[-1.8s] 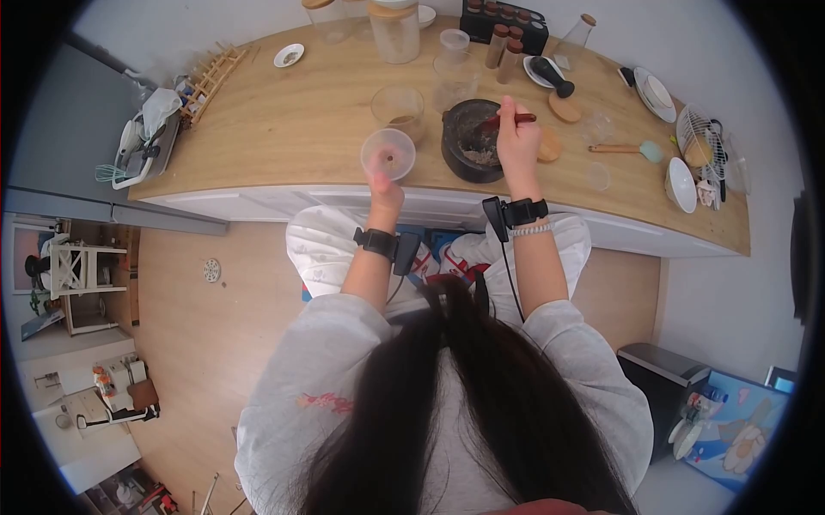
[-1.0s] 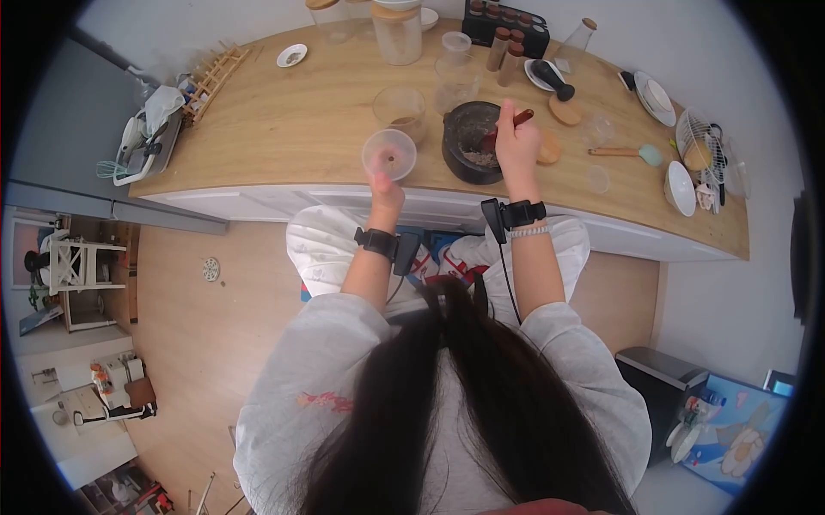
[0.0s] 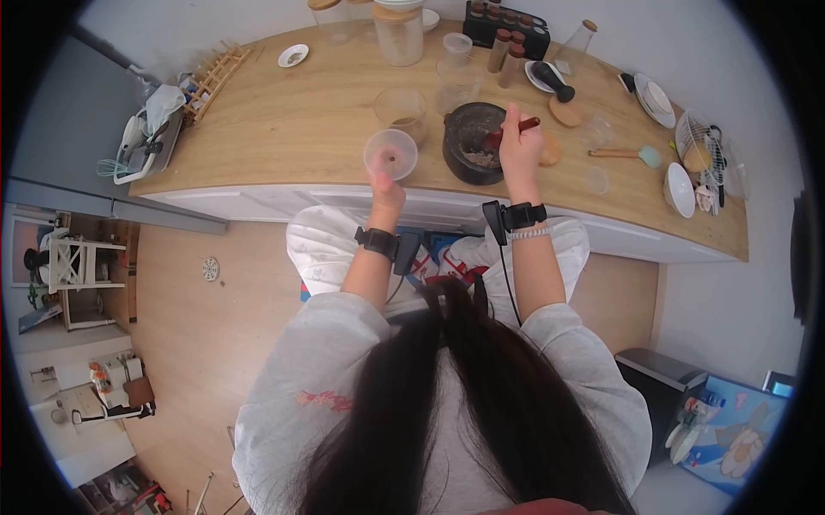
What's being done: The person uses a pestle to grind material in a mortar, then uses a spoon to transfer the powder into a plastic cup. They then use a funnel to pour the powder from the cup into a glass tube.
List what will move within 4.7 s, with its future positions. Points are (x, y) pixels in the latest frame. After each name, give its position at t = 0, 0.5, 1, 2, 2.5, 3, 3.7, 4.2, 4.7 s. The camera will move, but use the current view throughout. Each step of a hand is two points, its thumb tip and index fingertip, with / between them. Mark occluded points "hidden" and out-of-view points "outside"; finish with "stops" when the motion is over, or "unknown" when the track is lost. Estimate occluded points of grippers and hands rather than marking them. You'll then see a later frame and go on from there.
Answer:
red spatula spoon: (508, 133) (504, 133) (512, 130) (505, 123) (495, 121) stops
right hand: (511, 108)/(507, 130) (504, 111)/(504, 131) (514, 108)/(514, 124) (495, 103)/(507, 120) (483, 107)/(490, 124) (495, 108)/(493, 114) (500, 101)/(492, 116) (505, 100)/(496, 117) (497, 102)/(493, 121)

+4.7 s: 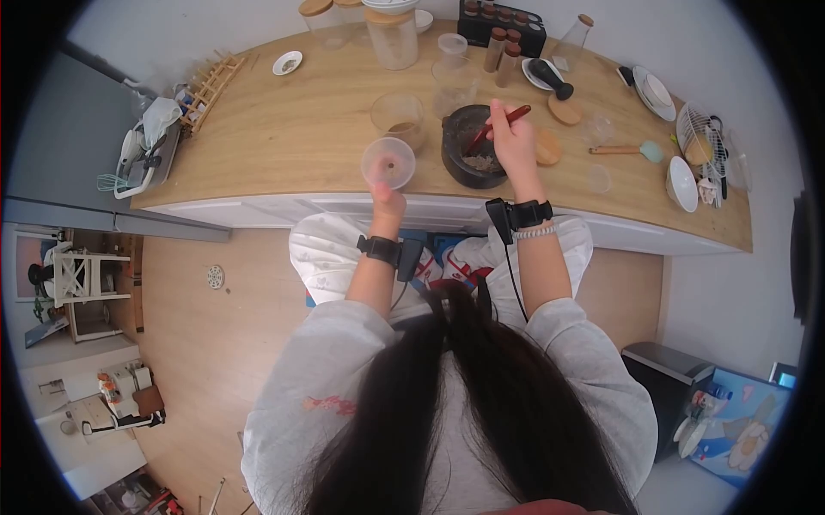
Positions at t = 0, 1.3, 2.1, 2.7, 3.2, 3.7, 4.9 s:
clear plastic cup: (388, 164) (388, 164) (387, 163) (387, 164) (395, 162) (414, 156) (418, 156)
left hand: (381, 183)/(386, 153) (382, 184)/(387, 153) (381, 184)/(387, 153) (380, 185)/(386, 154) (376, 181)/(391, 154) (406, 173)/(419, 154) (411, 172)/(423, 152)

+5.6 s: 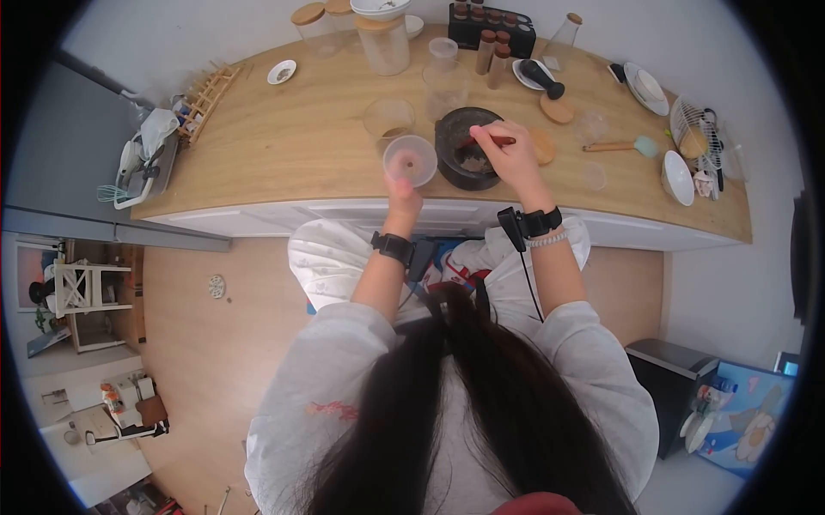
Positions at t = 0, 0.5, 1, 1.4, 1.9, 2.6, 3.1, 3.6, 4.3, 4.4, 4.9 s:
red spatula spoon: (482, 140) (488, 143) (494, 140) (473, 130) (458, 123) (457, 126) (466, 119) (490, 125) (484, 140) stops
right hand: (474, 131)/(481, 138) (475, 142)/(490, 147) (479, 131)/(494, 144) (455, 131)/(478, 140) (444, 123)/(467, 133) (438, 102)/(468, 123) (454, 90)/(472, 121) (479, 107)/(493, 122) (479, 131)/(489, 140) stops

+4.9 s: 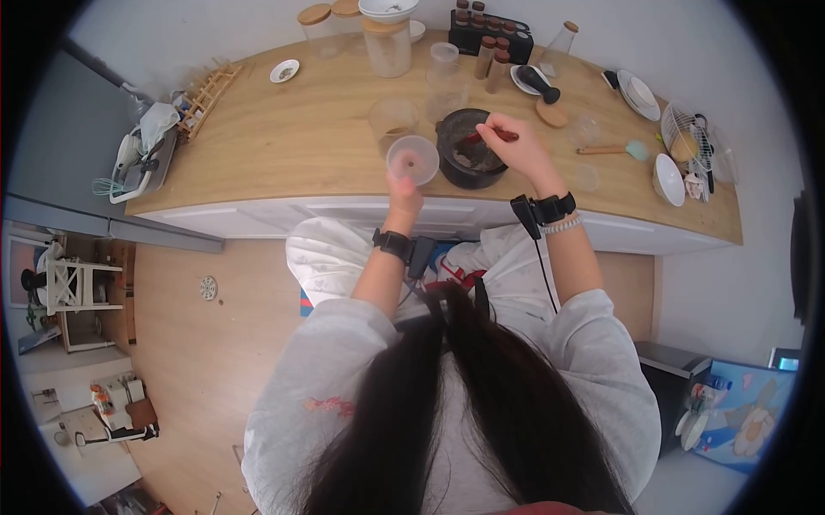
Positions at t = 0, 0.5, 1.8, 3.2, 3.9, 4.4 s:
right hand: (482, 128)/(494, 139) (490, 127)/(498, 137) (493, 129)/(492, 134) (485, 121)/(488, 137) (471, 130)/(494, 147) (475, 109)/(487, 133)

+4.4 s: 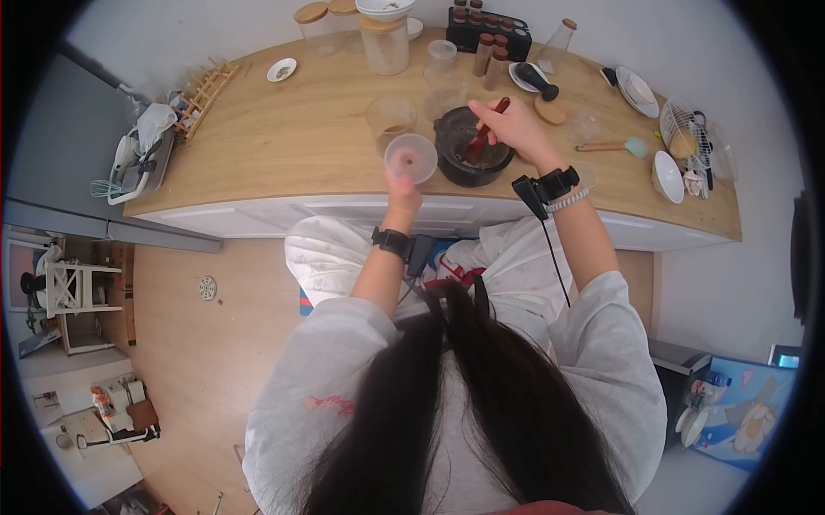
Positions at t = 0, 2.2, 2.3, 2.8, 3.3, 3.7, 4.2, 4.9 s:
red spatula spoon: (485, 130) (481, 125) (481, 124) (487, 123) (486, 117) (466, 125) (453, 145) (455, 166)
left hand: (409, 175)/(414, 151) (408, 175)/(417, 153) (408, 175)/(417, 153) (405, 175)/(416, 156) (427, 174)/(420, 155) (431, 178)/(422, 149) (422, 178)/(420, 146) (424, 179)/(420, 153)
right hand: (474, 106)/(485, 130) (481, 87)/(485, 118) (481, 87)/(485, 117) (491, 87)/(491, 116) (502, 77)/(491, 109) (482, 82)/(471, 118) (453, 136)/(458, 146) (462, 167)/(458, 171)

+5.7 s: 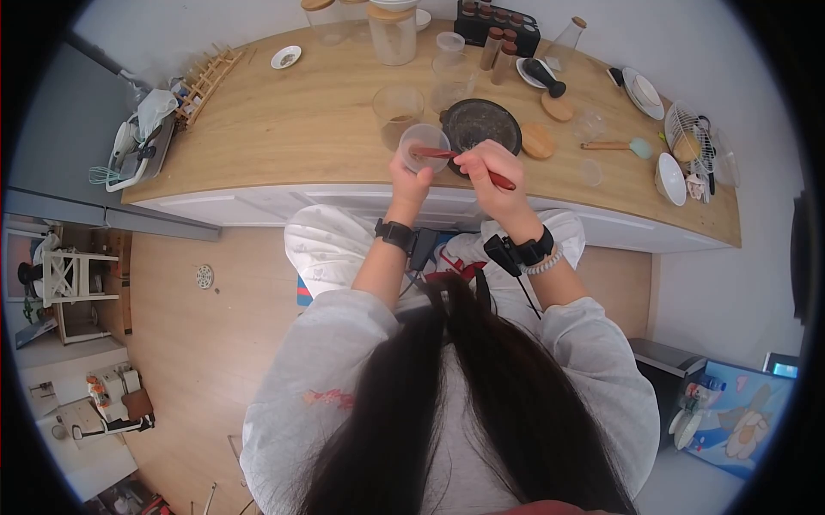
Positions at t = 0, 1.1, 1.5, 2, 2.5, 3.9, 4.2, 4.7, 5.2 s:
clear plastic cup: (423, 149) (423, 149) (423, 150) (423, 149) (423, 149) (412, 144) (401, 140) (377, 135) (368, 133)
red spatula spoon: (460, 157) (454, 160) (455, 158) (454, 161) (456, 163) (482, 154) (517, 141) stops
left hand: (430, 172)/(425, 143) (430, 172)/(425, 144) (431, 170)/(430, 148) (431, 172)/(428, 148) (428, 170)/(428, 150) (379, 154)/(422, 144) (370, 147)/(407, 143) (346, 141)/(384, 130) (336, 137)/(383, 140)
right hand: (466, 159)/(466, 164) (456, 161)/(467, 169) (456, 162)/(464, 165) (457, 168)/(460, 167) (463, 170)/(465, 170) (487, 174)/(483, 161) (534, 155)/(520, 144) (523, 150)/(510, 143) (523, 148)/(510, 142)

